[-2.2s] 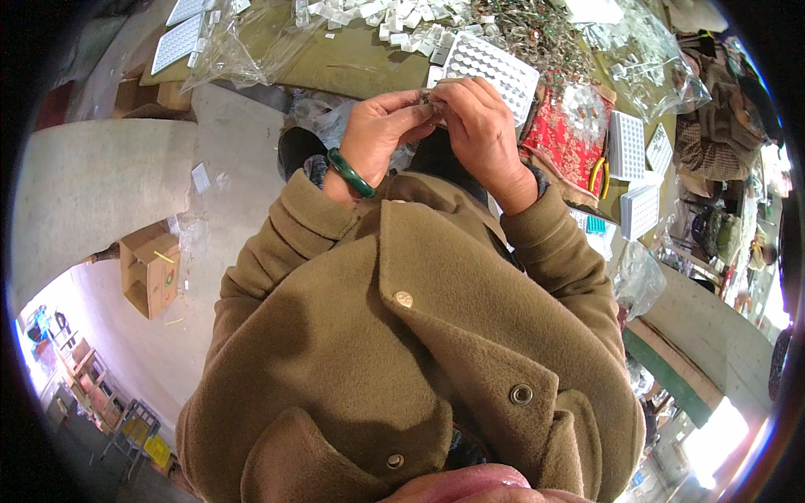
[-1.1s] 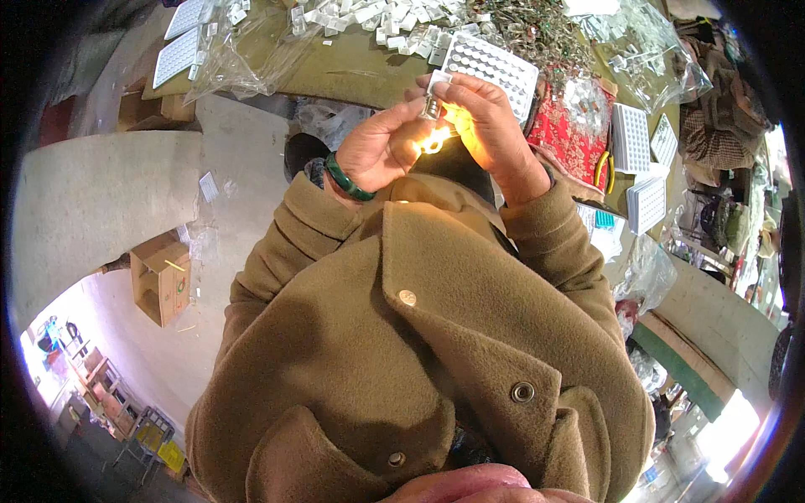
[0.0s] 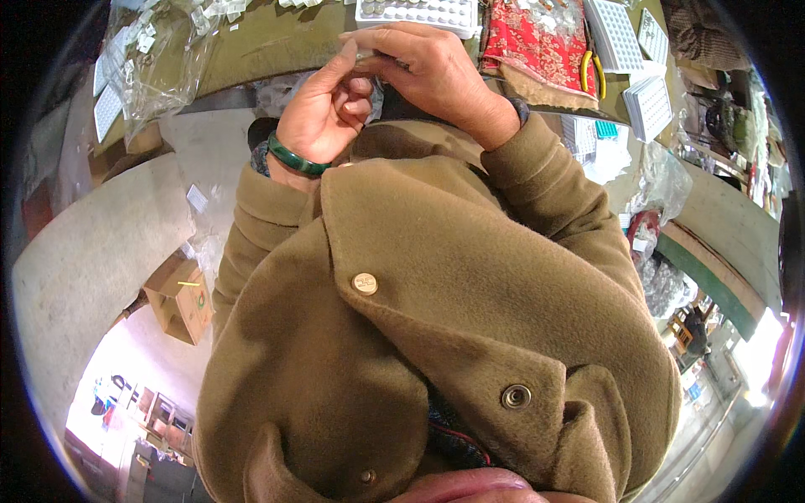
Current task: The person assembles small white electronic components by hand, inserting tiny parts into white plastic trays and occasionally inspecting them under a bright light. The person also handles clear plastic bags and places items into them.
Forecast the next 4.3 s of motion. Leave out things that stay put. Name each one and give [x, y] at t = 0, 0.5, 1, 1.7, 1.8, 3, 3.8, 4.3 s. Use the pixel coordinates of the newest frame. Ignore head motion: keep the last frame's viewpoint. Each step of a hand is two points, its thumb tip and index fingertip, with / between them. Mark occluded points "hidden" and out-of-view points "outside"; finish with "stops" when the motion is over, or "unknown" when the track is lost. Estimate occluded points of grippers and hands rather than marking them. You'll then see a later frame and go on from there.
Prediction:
white battery case with LED string: [361, 54] [393, 58] [451, 61] [514, 39] [514, 37] [521, 29] [478, 41] [476, 51]
left hand: [338, 47]/[358, 55] [388, 54]/[409, 63] [450, 60]/[461, 73] [504, 34]/[516, 45] [505, 31]/[517, 42] [510, 19]/[518, 35] [467, 29]/[480, 42] [479, 53]/[477, 63]
right hand: [369, 62]/[351, 39] [507, 74]/[504, 60] [538, 30]/[540, 26] [552, 39]/[544, 28] [552, 39]/[543, 27] [547, 41]/[543, 36] [499, 49]/[501, 40] [497, 60]/[497, 54]

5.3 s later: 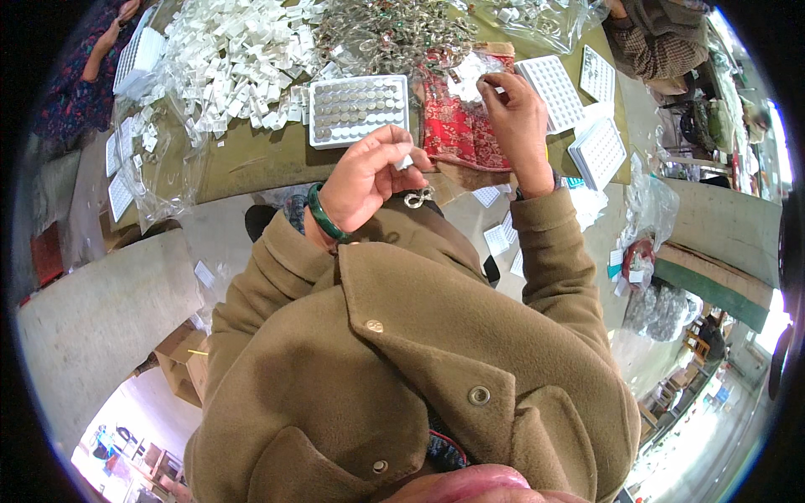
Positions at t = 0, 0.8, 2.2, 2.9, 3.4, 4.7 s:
small white hinged battery case: hidden hidden hidden [265, 126] [301, 144] [269, 137]
coiled LED wire with green circuit board: hidden hidden [331, 156] [328, 180] [324, 178] [293, 184]
left hand: [404, 140]/[413, 143] [372, 111]/[385, 102] [324, 176]/[323, 172] [265, 122]/[267, 134] [289, 163]/[299, 143] [264, 161]/[270, 137]
right hand: [483, 86]/[487, 78] [444, 5]/[437, 2] [334, 146]/[336, 140] [325, 159]/[331, 155] [306, 146]/[308, 147] [278, 156]/[278, 152]

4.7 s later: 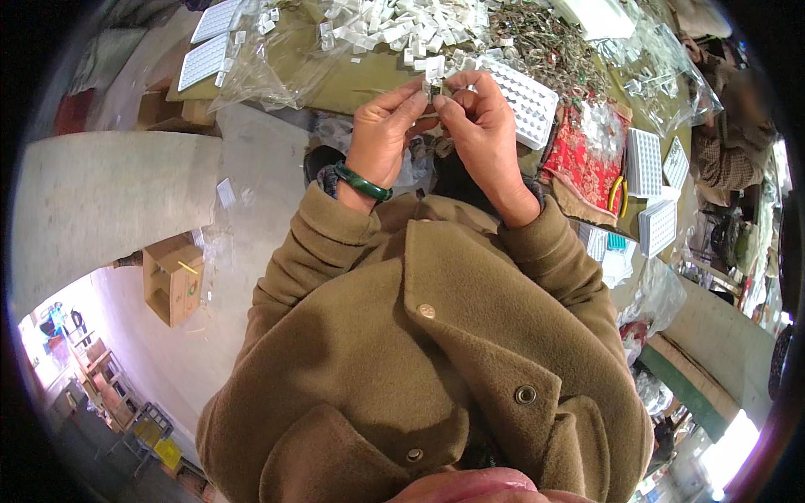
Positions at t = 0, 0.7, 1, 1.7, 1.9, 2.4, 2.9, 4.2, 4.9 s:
small white hinged battery case: [434, 78] [427, 80] [433, 80] [428, 110] [425, 114] [413, 106] [431, 99] [418, 88] [431, 83]
coiled LED wire with green circuit board: [441, 132] [438, 129] [440, 135] [436, 154] [436, 157] [428, 146] [436, 139] [421, 113] [481, 117]
left hand: [420, 96]/[430, 79] [416, 96]/[424, 80] [421, 98]/[425, 78] [412, 128]/[417, 104] [413, 136]/[416, 115] [404, 128]/[409, 112] [420, 119]/[423, 103] [414, 97]/[424, 101] [415, 77]/[436, 79]
right hand: [442, 100]/[441, 96] [442, 99]/[445, 89] [439, 103]/[440, 104] [432, 129]/[432, 134] [431, 132]/[433, 136] [424, 125]/[424, 127] [434, 113]/[435, 118] [433, 115]/[430, 108] [460, 112]/[469, 103]

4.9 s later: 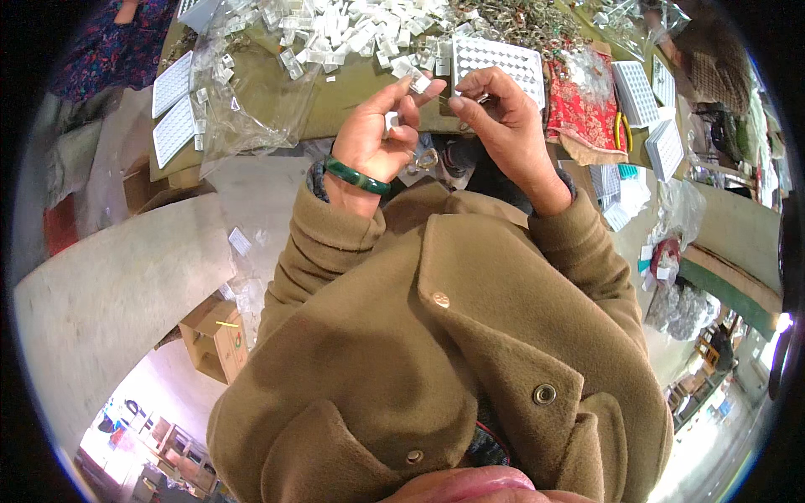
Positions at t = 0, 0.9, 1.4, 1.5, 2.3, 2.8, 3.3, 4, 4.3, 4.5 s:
small white hinged battery case: [416, 80] [458, 96] [446, 88] [441, 91] [481, 131] [461, 102] [469, 105] [459, 119] [458, 115] [444, 102]
coiled LED wire with green circuit board: [478, 101] [509, 141] [512, 120] [485, 136] [471, 188] [473, 157] [480, 143] [469, 149] [468, 144] [470, 138]
left hand: [400, 79]/[419, 74] [443, 92]/[456, 90] [431, 94]/[447, 86] [430, 97]/[444, 92] [483, 142]/[490, 136] [458, 117]/[466, 116] [465, 116]/[470, 108] [457, 129]/[460, 119] [453, 123]/[457, 116] [443, 110]/[452, 110]
right hand: [457, 102]/[462, 90] [504, 117]/[495, 117] [490, 123]/[488, 114] [496, 127]/[494, 114] [506, 78]/[506, 72] [501, 81]/[495, 73] [488, 111]/[491, 102] [471, 122]/[474, 114] [475, 121]/[471, 113] [484, 90]/[482, 82]

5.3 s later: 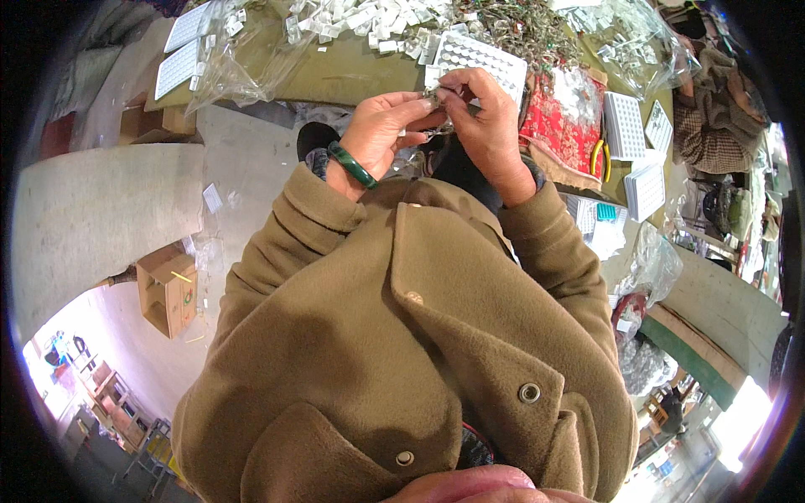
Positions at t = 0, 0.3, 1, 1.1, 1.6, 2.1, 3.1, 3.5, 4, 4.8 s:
small white hinged battery case: [433, 88] [428, 92] [427, 82] [432, 88] [434, 95] [438, 102] [474, 144] [496, 142] stops
coiled LED wire with green circuit board: [436, 131] [429, 131] [419, 142] [421, 147] [424, 162] [428, 162] [444, 202] [471, 164] [465, 176] [459, 179]
left hand: [424, 100]/[433, 102] [422, 104]/[432, 100] [415, 94]/[429, 97] [411, 94]/[426, 96] [411, 97]/[431, 98] [420, 97]/[440, 105] [465, 131]/[473, 143] [493, 144]/[502, 150] [499, 131]/[509, 151] [492, 134]/[506, 150]
right hand: [446, 93]/[448, 83] [443, 102]/[439, 96] [426, 86]/[416, 97] [431, 82]/[415, 91] [439, 84]/[424, 82] [445, 102]/[432, 89] [475, 158]/[479, 128] [564, 137]/[563, 127] [552, 128]/[555, 124] [554, 123]/[561, 123]

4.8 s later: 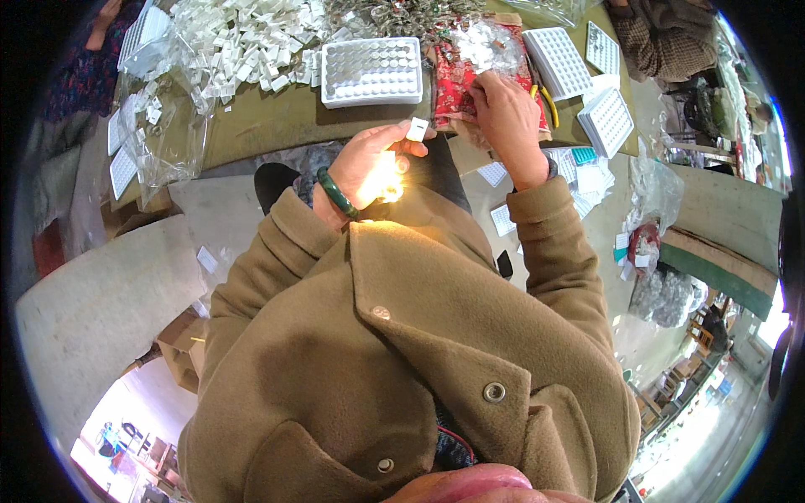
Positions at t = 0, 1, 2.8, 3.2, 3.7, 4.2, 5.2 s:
small white hinged battery case: [416, 130] [422, 131] [395, 120] [267, 75] hidden hidden hidden
coiled LED wire with green circuit board: [389, 184] [393, 181] [374, 183] [283, 133] hidden hidden hidden
thin LED wire with circuit board: hidden hidden hidden hidden hidden [308, 68] [281, 73]
left hand: [405, 126]/[428, 136] [410, 126]/[432, 132] [397, 121]/[396, 130] [273, 79]/[283, 66] [222, 87]/[204, 71] [287, 88]/[295, 73] [272, 77]/[277, 71]
right hand: [474, 87]/[482, 84] [486, 90]/[488, 83] [405, 123]/[399, 115] [343, 58]/[343, 52] [314, 48]/[316, 48] [316, 46]/[317, 45] [289, 62]/[287, 62]

